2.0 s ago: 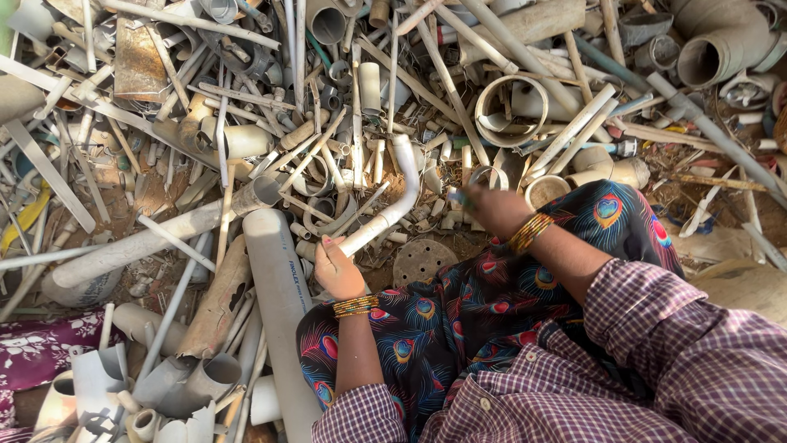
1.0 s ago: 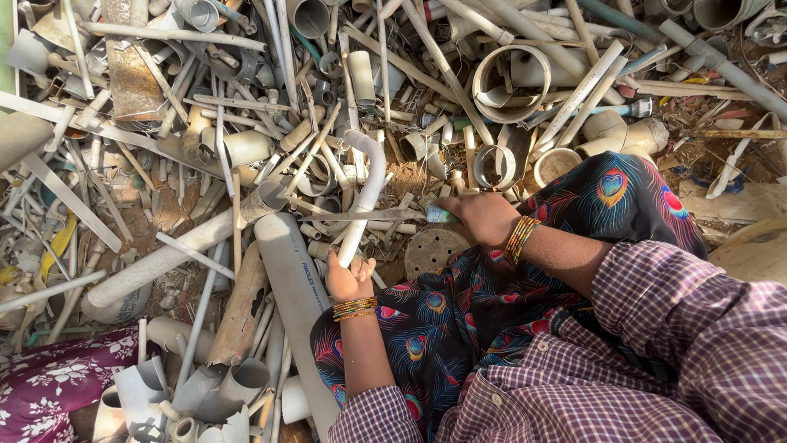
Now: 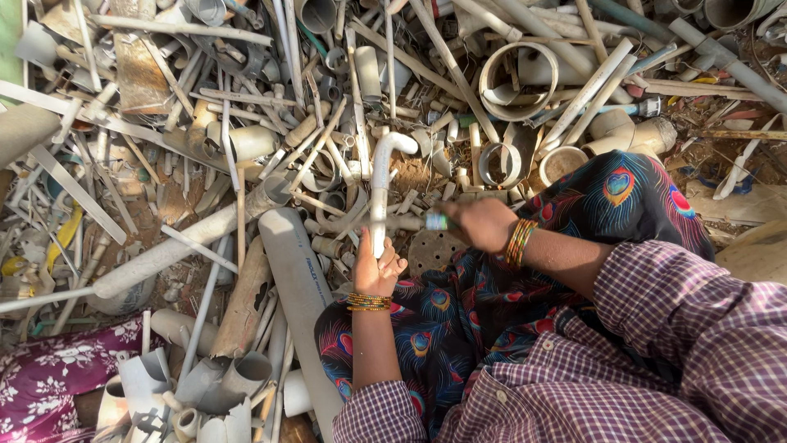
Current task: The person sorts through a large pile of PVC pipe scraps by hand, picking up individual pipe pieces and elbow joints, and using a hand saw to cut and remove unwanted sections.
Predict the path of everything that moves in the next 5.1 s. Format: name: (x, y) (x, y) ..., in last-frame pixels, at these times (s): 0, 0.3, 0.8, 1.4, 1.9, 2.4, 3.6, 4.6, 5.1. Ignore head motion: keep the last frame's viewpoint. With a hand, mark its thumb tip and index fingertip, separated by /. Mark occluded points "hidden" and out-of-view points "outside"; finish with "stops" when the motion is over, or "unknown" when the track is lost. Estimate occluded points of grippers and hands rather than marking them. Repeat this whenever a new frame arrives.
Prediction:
long knife with blue-green handle: (400, 221) (400, 234) (438, 174) (424, 193) (425, 199) (431, 186) (399, 207) (410, 208) (444, 170)
white pipe with curved elbow: (380, 191) (373, 196) (375, 192) (370, 192) (373, 189) (361, 194) (361, 193) (372, 196) (380, 195)
left hand: (361, 227)/(386, 243) (359, 233)/(383, 249) (364, 233)/(381, 258) (361, 239)/(386, 263) (368, 239)/(392, 262) (366, 242)/(391, 262) (360, 242)/(386, 266) (367, 244)/(391, 273) (374, 247)/(396, 278)
right hand: (445, 226)/(432, 207) (452, 237)/(435, 222) (448, 202)/(458, 183) (430, 208)/(434, 195) (432, 211)/(433, 192) (436, 207)/(446, 194) (435, 234)/(434, 209) (440, 231)/(440, 203) (452, 202)/(460, 190)

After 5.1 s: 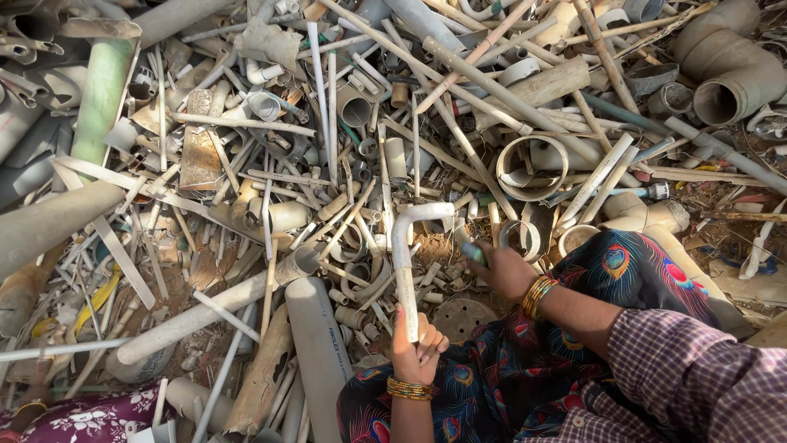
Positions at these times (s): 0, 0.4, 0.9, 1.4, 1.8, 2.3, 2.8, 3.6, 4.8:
long knife with blue-green handle: (460, 237) (454, 240) (452, 236) (446, 257) (458, 262) (433, 282) (427, 270) (429, 263) (416, 254)
white pipe with curved elbow: (402, 258) (402, 260) (403, 251) (414, 251) (424, 255) (419, 260) (404, 261) (401, 257) (424, 262)
left hand: (396, 308)/(417, 338) (411, 302)/(425, 320) (415, 300)/(416, 311) (409, 302)/(390, 296) (404, 308)/(390, 299) (413, 309)/(394, 301) (410, 305)/(412, 305) (395, 302)/(416, 282) (419, 304)/(434, 284)
right hand: (469, 267)/(475, 255) (468, 270)/(477, 253) (476, 266)/(482, 241) (480, 275)/(479, 251) (485, 272)/(489, 254) (472, 303)/(470, 285) (459, 292)/(469, 285) (460, 288)/(459, 268) (462, 278)/(458, 253)

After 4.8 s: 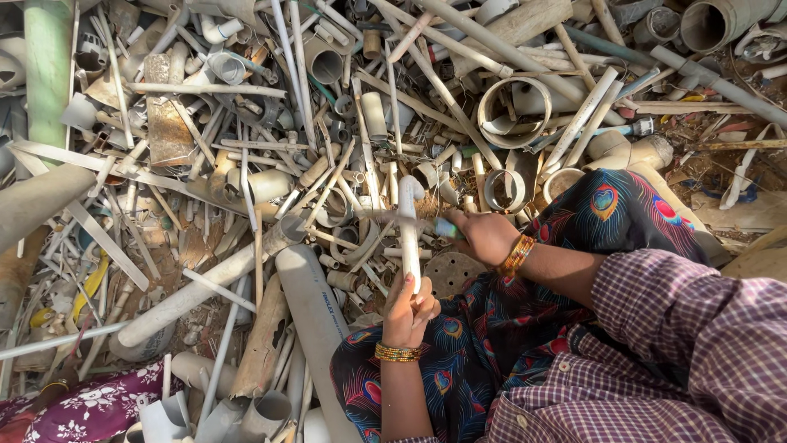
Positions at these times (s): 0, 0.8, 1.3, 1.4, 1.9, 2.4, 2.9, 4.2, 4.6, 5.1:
long knife with blue-green handle: (400, 219) (433, 205) (438, 203) (429, 197) (440, 201) (417, 213) (414, 206) (453, 214) (471, 220) (449, 191)
white pipe with curved elbow: (408, 228) (399, 238) (407, 275) (368, 288) hidden hidden hidden hidden hidden hidden
straight white pipe with rust stains: hidden hidden hidden hidden (392, 294) (392, 294) (392, 294) (366, 254) (410, 273) (369, 315)
left hand: (405, 273)/(419, 250) (401, 270)/(414, 252) (417, 276)/(427, 276) (379, 303)/(387, 296) outside (310, 271)/(311, 271) (402, 304)/(405, 306) (371, 267)/(393, 255) (408, 272)/(424, 260) (397, 278)/(388, 269)
right hand: (449, 241)/(444, 215) (462, 242)/(473, 229) (483, 248)/(500, 241) (477, 239)/(496, 235) (483, 248)/(491, 240) (465, 260)/(479, 253) (456, 248)/(467, 247) (452, 235)/(468, 228) (485, 244)/(487, 221) (492, 236)/(496, 223)

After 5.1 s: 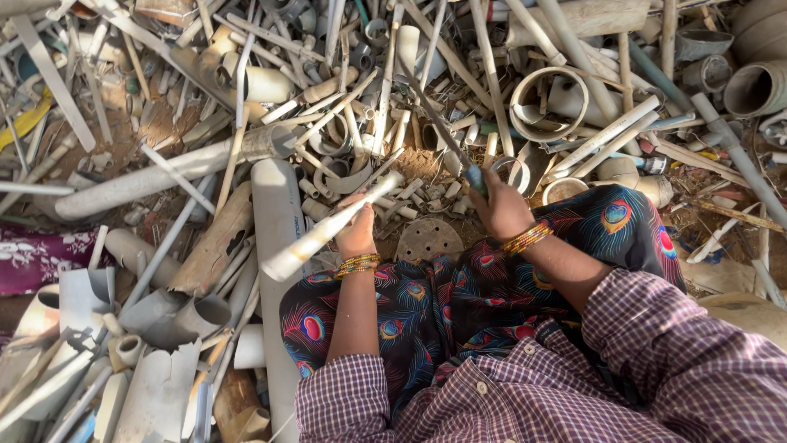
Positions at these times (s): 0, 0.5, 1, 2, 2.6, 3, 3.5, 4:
long knife with blue-green handle: (445, 133) (422, 213) (428, 200) (382, 260) (415, 192) (428, 224) (430, 210) (420, 221)
straight white pipe with rust stains: (332, 226) (353, 216) (356, 218) (182, 285) (226, 261) (348, 228) stops
left hand: (367, 205)/(361, 194) (371, 199)/(363, 180) (375, 201)/(364, 182) (177, 266)/(188, 254) (225, 253)/(230, 233) (352, 211)/(359, 211) (361, 211)/(362, 201) (362, 210)/(356, 195)
right hand: (470, 189)/(478, 179) (431, 227)/(441, 224) (436, 223)/(446, 213) (413, 281)/(399, 263) (429, 225)/(426, 205) (431, 243)/(434, 216) (438, 235)/(443, 224) (430, 240)/(434, 223)

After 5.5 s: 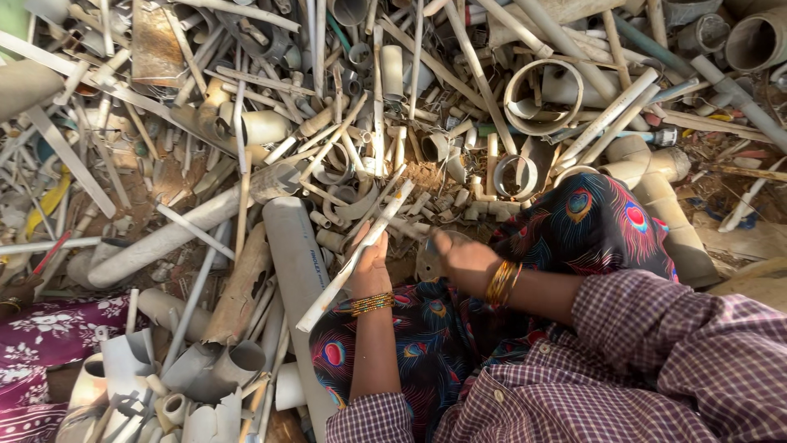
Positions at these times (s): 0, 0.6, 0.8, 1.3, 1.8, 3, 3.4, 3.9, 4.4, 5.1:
long knife with blue-green handle: (418, 231) (372, 216) (399, 224) (452, 175) (436, 227) (449, 204) (450, 202) (442, 160) (417, 186) (453, 263)
straight white pipe with rust stains: (355, 255) (351, 255) (351, 256) (358, 250) (391, 247) (393, 208) (396, 219) (201, 344) hidden hidden
left hand: (373, 243)/(367, 221) (369, 248)/(367, 227) (369, 249)/(370, 228) (377, 250)/(377, 243) (389, 234)/(399, 232) (395, 234)/(380, 221) (397, 232)/(384, 212) (219, 341)/(224, 338) (181, 413)/(177, 402) (384, 267)/(377, 267)
right hand: (453, 246)/(445, 233) (445, 245)/(442, 230) (444, 243)/(443, 232) (453, 214)/(461, 203) (436, 246)/(442, 231) (452, 226)/(456, 203) (450, 219)/(455, 200) (458, 215)/(468, 209) (446, 241)/(451, 219) (475, 288)/(466, 258)

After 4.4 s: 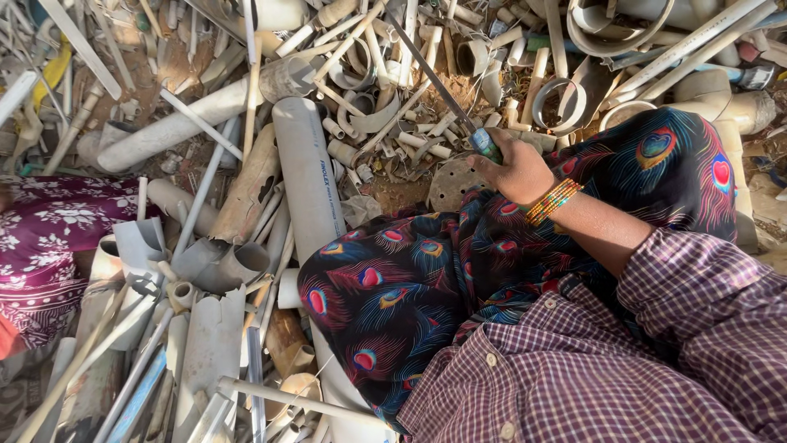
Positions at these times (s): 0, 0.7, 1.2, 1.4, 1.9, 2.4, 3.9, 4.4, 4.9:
long knife with blue-green handle: (445, 92) (472, 189) (473, 151) (486, 158) (498, 171) (495, 181) (540, 218) (557, 216) (544, 201)
thin L-shaped cream pipe: (352, 37) (352, 37) (352, 37) (352, 37) (352, 37) (352, 37) (352, 37) (389, 106) (472, 30)
short grey and tan pipe fitting: hidden hidden hidden hidden (413, 123) (395, 117) stops
broken grey pipe ring: (349, 64) (349, 64) (349, 64) (349, 64) (349, 64) (349, 64) (401, 88) (409, 90) (409, 90)
cream pipe with angled end joint: hidden hidden hidden hidden hidden hidden (448, 136) (536, 213) (536, 213)
left hand: (186, 301)/(182, 291) (398, 185)/(391, 185) (390, 129)/(374, 117) (401, 132)/(375, 120) (408, 162)/(396, 155) (381, 89)/(348, 82) (441, 116)/(433, 113) (403, 116)/(401, 111) (534, 133)/(545, 120)
right hand: (468, 163)/(479, 138) (493, 219)/(489, 185) (500, 184)/(504, 156) (512, 190)/(515, 169) (523, 208)/(533, 189) (524, 214)/(530, 199) (557, 261)/(565, 244) (567, 263)/(575, 253) (556, 254)/(562, 236)

